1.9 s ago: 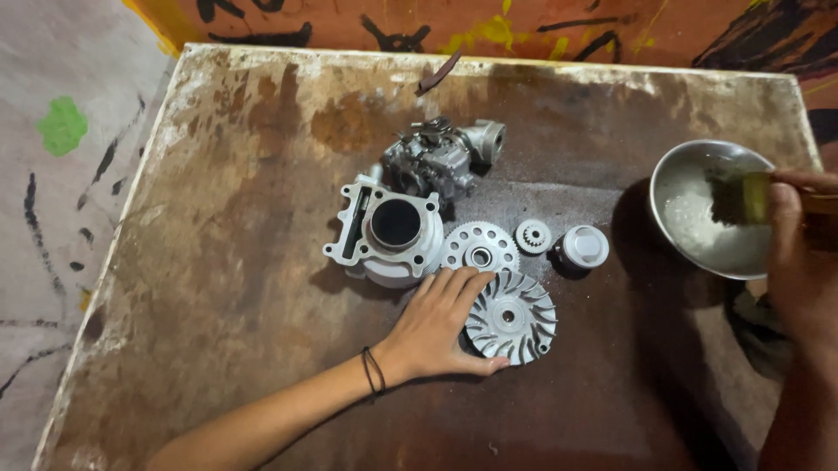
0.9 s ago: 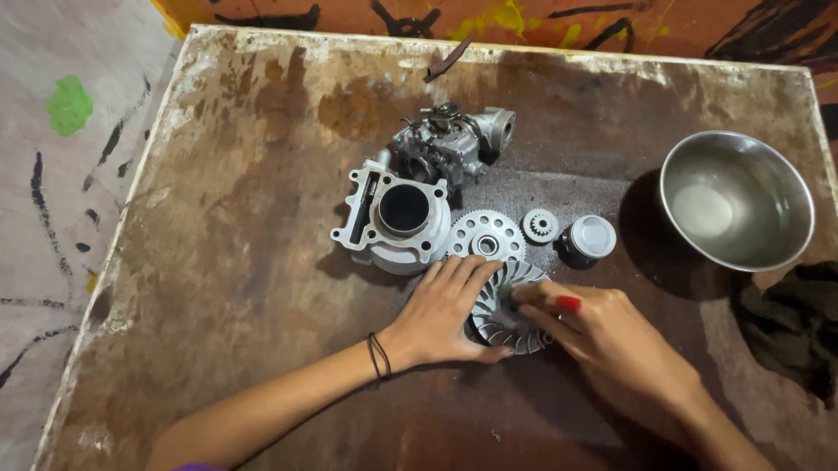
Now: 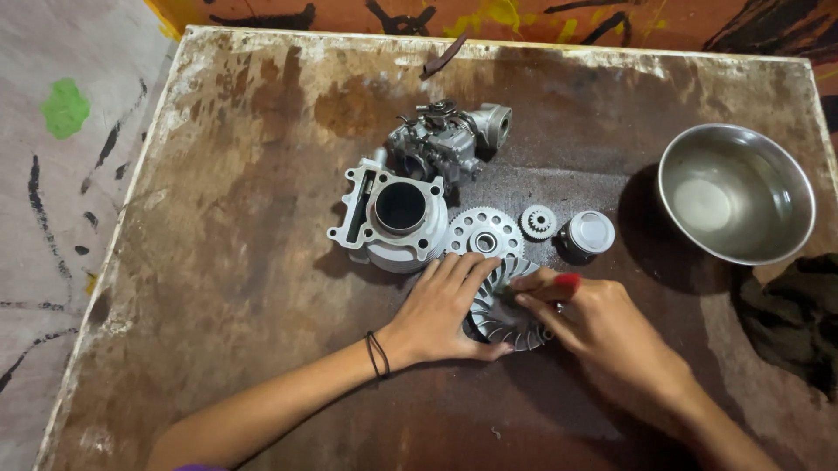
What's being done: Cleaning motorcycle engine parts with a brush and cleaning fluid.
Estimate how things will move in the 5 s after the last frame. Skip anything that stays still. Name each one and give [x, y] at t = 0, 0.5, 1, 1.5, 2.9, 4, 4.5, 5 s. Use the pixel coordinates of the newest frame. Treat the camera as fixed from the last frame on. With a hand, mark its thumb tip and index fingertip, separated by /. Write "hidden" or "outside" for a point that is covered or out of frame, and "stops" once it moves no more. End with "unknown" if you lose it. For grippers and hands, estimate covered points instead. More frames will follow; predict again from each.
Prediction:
wooden brush with red tip: [543, 284] [539, 300] [532, 300] [531, 292] [528, 313] [527, 299] [538, 279] [525, 302]
right hand: [528, 305]/[516, 287] [528, 322]/[508, 301] [521, 318]/[506, 297] [519, 310]/[507, 285] [521, 338]/[508, 320] [514, 314]/[501, 294] [525, 296]/[510, 273] [518, 324]/[504, 304]

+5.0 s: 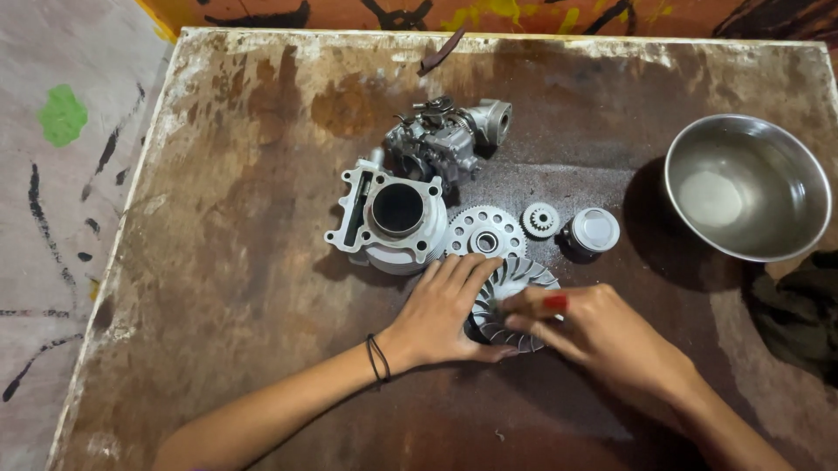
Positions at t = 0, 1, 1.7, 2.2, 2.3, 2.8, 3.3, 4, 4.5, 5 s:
wooden brush with red tip: [529, 305] [528, 320] [521, 312] [515, 307] [517, 302] [529, 299] [550, 288] [540, 294] stops
left hand: [508, 359]/[492, 260] [511, 359]/[493, 260] [509, 358]/[492, 260] [512, 361]/[494, 258] [511, 360]/[497, 259] [508, 364]/[501, 264] [510, 365]/[493, 270] [511, 374]/[501, 273] [506, 354]/[509, 264] [497, 347]/[510, 271]
right hand: [522, 327]/[507, 307] [509, 331]/[504, 309] [504, 328]/[503, 308] [501, 325]/[497, 304] [505, 324]/[503, 306] [518, 324]/[510, 303] [539, 314]/[526, 296] [529, 312]/[524, 295] stops

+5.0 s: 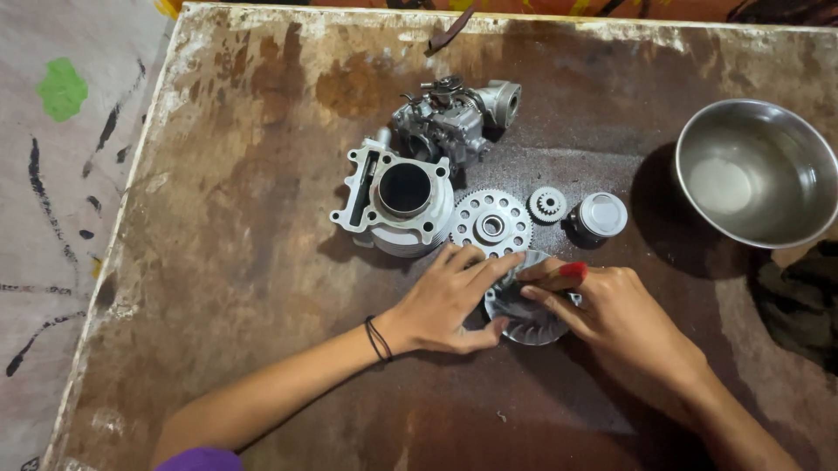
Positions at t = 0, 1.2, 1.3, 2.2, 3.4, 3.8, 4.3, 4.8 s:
wooden brush with red tip: [546, 276] [550, 292] [542, 316] [542, 286] [551, 287] [541, 291] [548, 281] [539, 295]
left hand: [501, 328]/[517, 253] [513, 348]/[513, 243] [507, 346]/[510, 248] [511, 344]/[506, 249] [510, 337]/[508, 249] [508, 339]/[509, 250] [512, 339]/[511, 245] [504, 348]/[515, 246]
right hand: [534, 297]/[529, 282] [536, 308]/[521, 279] [535, 332]/[515, 298] [535, 302]/[520, 273] [532, 301]/[518, 272] [534, 304]/[519, 276] [534, 294]/[521, 270] [525, 313]/[510, 293]

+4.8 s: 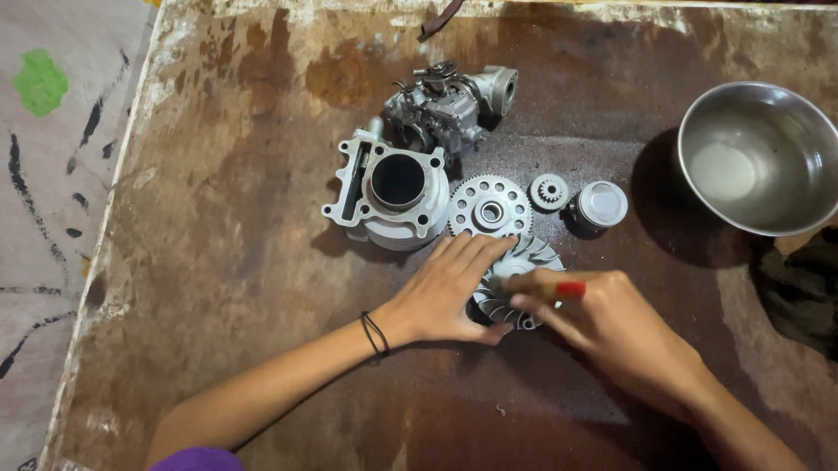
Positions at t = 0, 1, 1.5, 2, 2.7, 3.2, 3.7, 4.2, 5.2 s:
wooden brush with red tip: [538, 288] [532, 280] [544, 261] [538, 286] [561, 288] [565, 275] [536, 281] [545, 293] [573, 275]
right hand: [523, 307]/[508, 286] [527, 301]/[518, 275] [531, 279]/[531, 261] [530, 307]/[516, 285] [547, 304]/[539, 280] [559, 299]/[567, 273] [541, 298]/[521, 267] [533, 312]/[514, 287] [561, 294]/[578, 284]

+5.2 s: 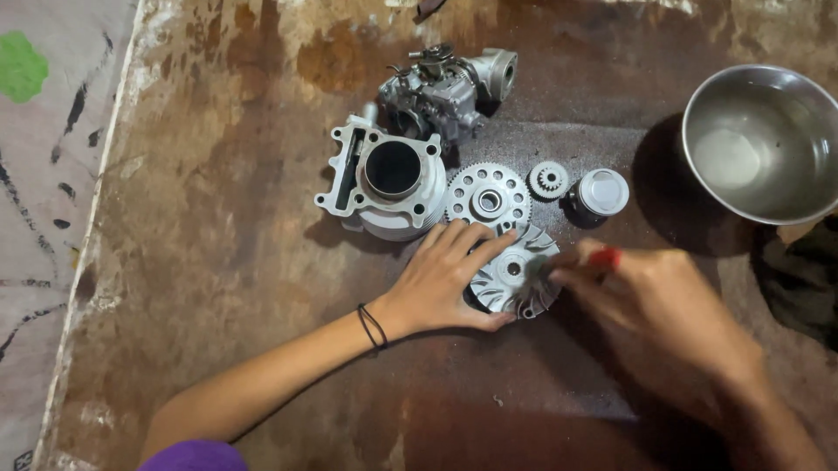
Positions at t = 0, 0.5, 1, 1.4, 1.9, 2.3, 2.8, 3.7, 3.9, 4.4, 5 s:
wooden brush with red tip: [574, 266] [585, 262] [595, 269] [585, 272] [597, 276] [599, 276] [602, 277] [600, 277] [592, 288] [579, 299] [576, 296]
right hand: [561, 285]/[578, 275] [576, 290]/[587, 268] [585, 293]/[599, 273] [576, 291]/[596, 280] [587, 303]/[612, 285] [585, 299]/[607, 283] [595, 307]/[597, 284] [578, 292]/[579, 268] [580, 307]/[577, 297] [565, 308]/[576, 299] [568, 308]/[563, 295]

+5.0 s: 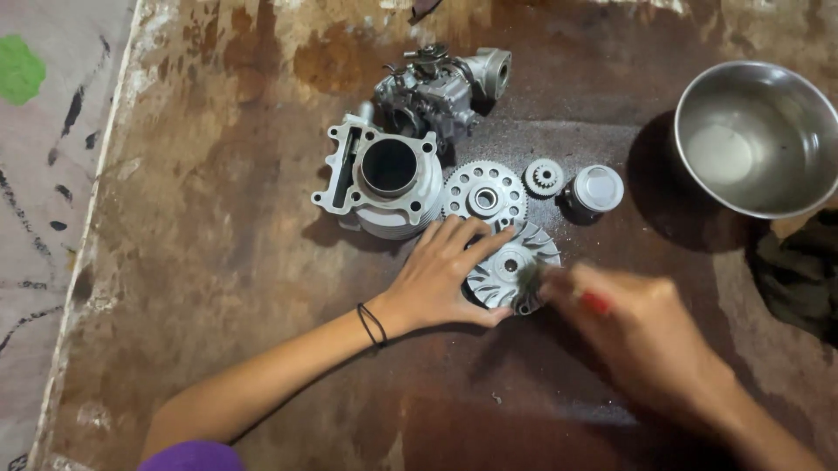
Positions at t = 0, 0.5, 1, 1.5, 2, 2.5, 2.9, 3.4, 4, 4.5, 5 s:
wooden brush with red tip: [567, 289] [572, 265] [549, 305] [539, 271] [515, 260] [563, 281] [577, 266] [575, 260] [570, 265] [569, 284] [565, 290]
right hand: [559, 302]/[554, 289] [568, 282]/[569, 279] [549, 332]/[542, 312] [548, 295]/[546, 269] [561, 287]/[542, 250] [559, 297]/[552, 288] [560, 279]/[569, 275] [555, 277]/[545, 255] [555, 285]/[542, 264] [554, 308]/[536, 285] [548, 310]/[537, 282]

